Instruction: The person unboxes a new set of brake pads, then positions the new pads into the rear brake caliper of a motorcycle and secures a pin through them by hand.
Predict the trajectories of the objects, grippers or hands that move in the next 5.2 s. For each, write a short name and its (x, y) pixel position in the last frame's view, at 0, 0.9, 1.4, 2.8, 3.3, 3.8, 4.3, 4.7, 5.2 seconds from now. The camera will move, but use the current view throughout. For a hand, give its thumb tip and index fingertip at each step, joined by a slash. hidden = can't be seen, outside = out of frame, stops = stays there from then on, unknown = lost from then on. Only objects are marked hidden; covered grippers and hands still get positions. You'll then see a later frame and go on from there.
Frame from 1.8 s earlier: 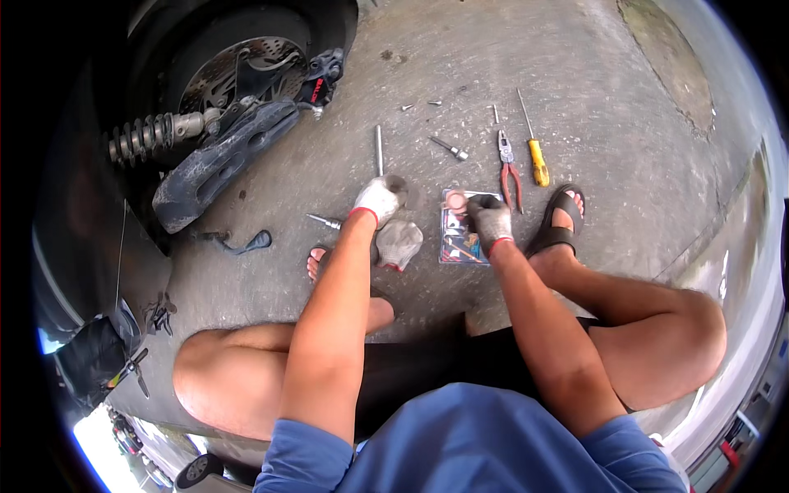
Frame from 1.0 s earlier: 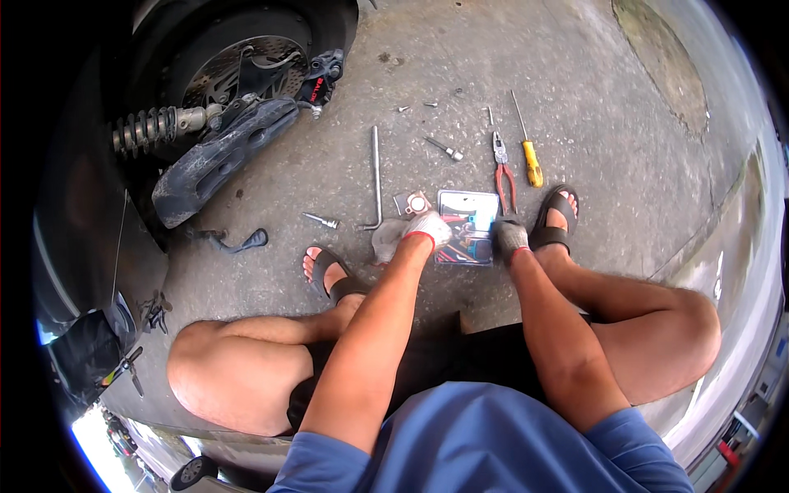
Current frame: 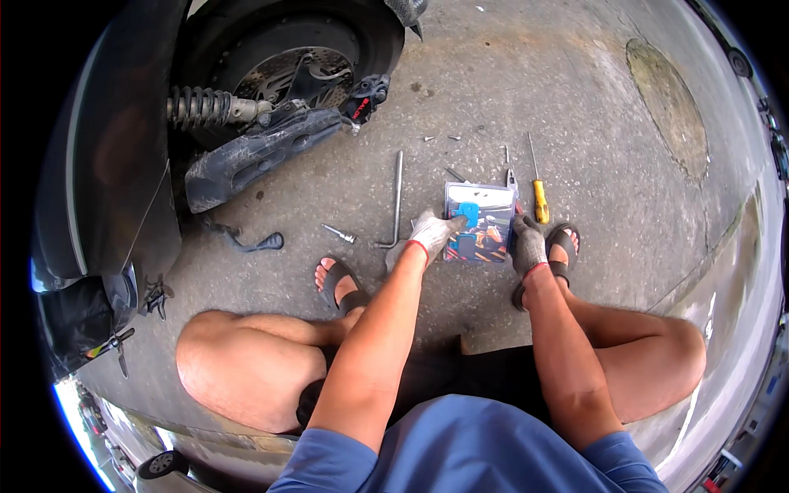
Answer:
brake pad blister pack: (478, 224) (470, 236) (472, 234) (491, 178) (498, 186) (496, 188) (487, 182) (480, 174) (475, 174)
left hand: (461, 221)/(450, 217) (474, 225)/(468, 205) (473, 222)/(464, 199) (457, 178)/(471, 181) (464, 184)/(473, 181) (460, 192)/(475, 196) (448, 187)/(453, 193) (445, 179)/(446, 181) (441, 180)/(443, 182)
right hand: (516, 216)/(509, 212) (493, 224)/(504, 220) (497, 225)/(501, 218) (491, 214)/(491, 194) (489, 221)/(487, 195) (488, 222)/(479, 196) (522, 202)/(518, 185) (521, 204)/(519, 195) (507, 209)/(511, 194)

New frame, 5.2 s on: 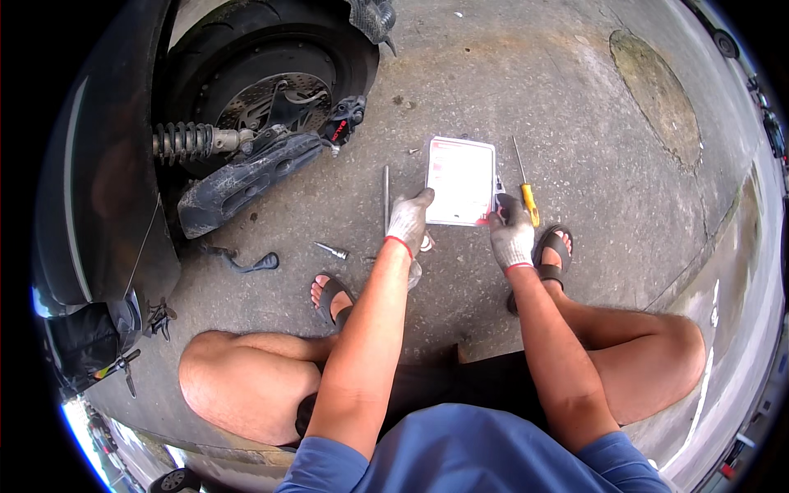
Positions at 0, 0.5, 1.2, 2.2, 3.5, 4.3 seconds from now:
brake pad blister pack: (461, 182) (463, 202) (462, 203) (463, 201) (448, 211) (457, 206)
yellow-handled screwdriver: (524, 184) (524, 184) (524, 184) (524, 184) (529, 184) (482, 262)
left hand: (428, 191)/(431, 192) (447, 205)/(446, 207) (447, 205)/(444, 203) (451, 199)/(448, 200) (420, 212)/(420, 221) (440, 200)/(436, 208)
right hand: (495, 215)/(499, 199) (466, 238)/(469, 215) (463, 239)/(460, 214) (466, 235)/(463, 213) (528, 206)/(539, 193) (505, 287)/(506, 265)

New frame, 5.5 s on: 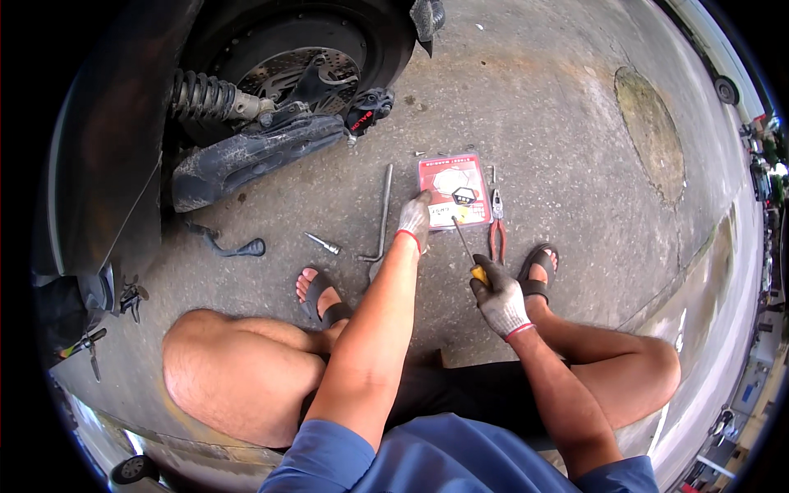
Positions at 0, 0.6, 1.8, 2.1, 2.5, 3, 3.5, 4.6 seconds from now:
brake pad blister pack: (452, 190) (456, 177) (478, 195) (475, 193) (481, 194) (476, 216) (460, 231) (462, 220)
yellow-handled screwdriver: (473, 263) (475, 252) (489, 250) (499, 252) (510, 283) (499, 299) (494, 309) (495, 302)
left hand: (428, 192)/(436, 200) (432, 189)/(446, 189) (451, 178)/(467, 182) (466, 188)/(468, 186) (488, 201)/(470, 186) (496, 223)/(462, 204) (495, 242)/(473, 230) (482, 231)/(483, 204)
right hand: (476, 282)/(479, 258) (472, 273)/(474, 253) (482, 249)/(477, 257) (491, 240)/(491, 246) (490, 238)/(486, 254) (486, 254)/(480, 267) (483, 269)/(478, 270) (486, 255)/(487, 243)

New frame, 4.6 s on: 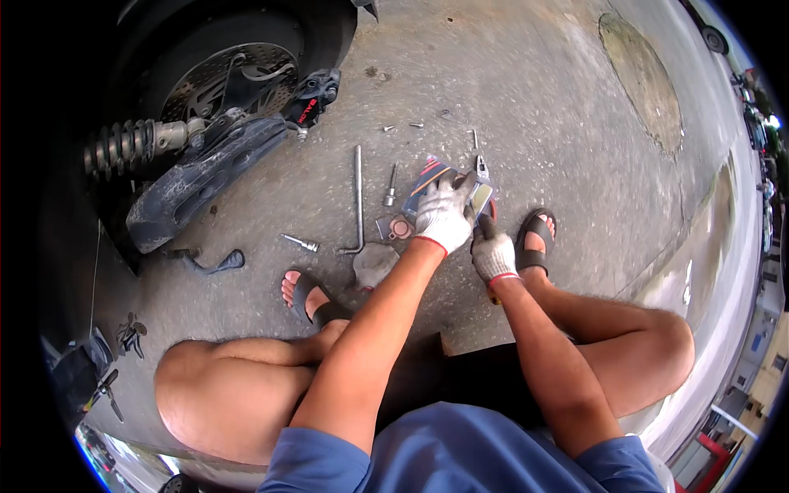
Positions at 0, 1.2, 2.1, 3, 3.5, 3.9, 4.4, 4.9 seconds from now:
brake pad blister pack: (446, 195) (443, 201) (431, 210) (415, 216) (422, 215) (448, 192) (454, 191) (466, 197)
yellow-handled screwdriver: (491, 283) (491, 279) hidden (471, 286) (485, 280) (488, 248) (526, 217) (569, 188)
left hand: (470, 205)/(468, 175) (463, 192)/(451, 173) (455, 201)/(442, 185) (439, 202)/(426, 190) (433, 180)/(424, 175) (451, 215)/(456, 165) (438, 199)/(462, 180) (475, 186)/(472, 170)
right hand: (478, 229)/(478, 215) (479, 226)/(479, 222) (466, 231)/(465, 228) (450, 234)/(450, 230) (459, 228)/(453, 234) (479, 218)/(470, 212) (503, 214)/(491, 211) (545, 182)/(542, 181)

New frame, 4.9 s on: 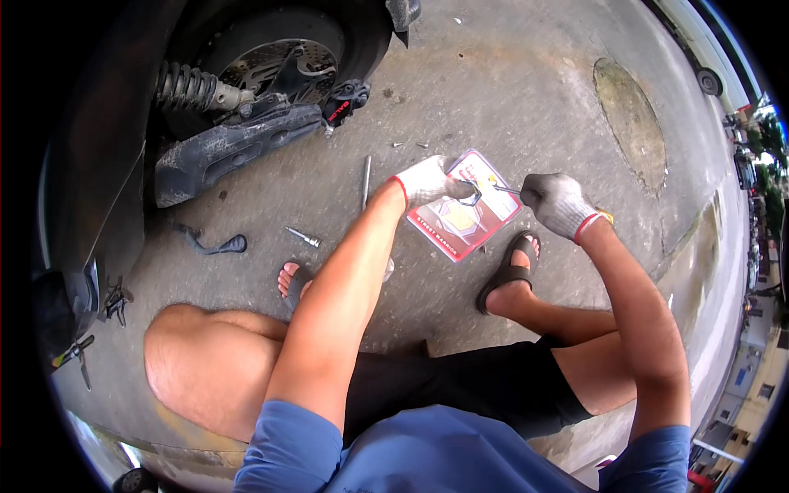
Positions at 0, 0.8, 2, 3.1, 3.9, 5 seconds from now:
brake pad blister pack: (465, 206) (488, 196) (494, 201) (524, 146) (502, 175) (464, 161)
yellow-handled screwdriver: (555, 202) (559, 189) (578, 188) (593, 166) (576, 176) (589, 175)
left hand: (473, 196)/(472, 184) (498, 160)/(503, 152) (481, 151)/(500, 164) (480, 146)/(483, 126) (470, 178)/(467, 163) (443, 133)/(440, 149)
right hand: (533, 196)/(532, 196) (538, 178)/(547, 177) (546, 179)/(554, 174) (580, 154)/(584, 157) (561, 171)/(565, 168) (576, 179)/(574, 176)

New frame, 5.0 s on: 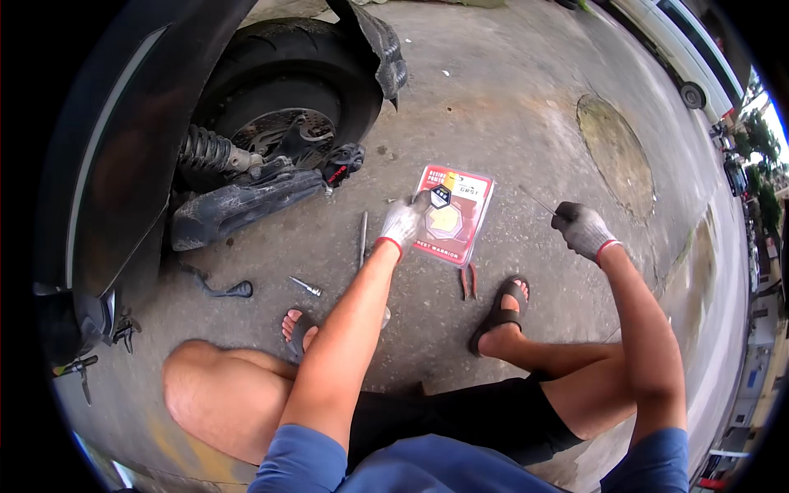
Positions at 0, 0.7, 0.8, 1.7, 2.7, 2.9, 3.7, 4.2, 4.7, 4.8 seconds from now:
brake pad blister pack: (450, 216) (399, 210) (398, 210) (480, 200) (461, 193) (482, 181) (612, 11) outside outside outside
yellow-handled screwdriver: (565, 219) (448, 325) (450, 315) (450, 315) (450, 315) (450, 315) (450, 315) hidden hidden hidden
left hand: (430, 191)/(428, 205) (418, 201)/(438, 223) (417, 199)/(438, 221) (441, 191)/(465, 190) (457, 207)/(458, 199) (476, 192)/(475, 188) (627, 11)/(607, 11) outside outside outside
right hand: (553, 223)/(552, 221) (445, 312)/(447, 310) (448, 306)/(451, 304) (516, 165)/(512, 170) (543, 254)/(531, 241) (549, 222)/(545, 237) (640, 265)/(628, 264) (671, 219)/(668, 226) (639, 71)/(638, 76) (613, 45)/(611, 51)

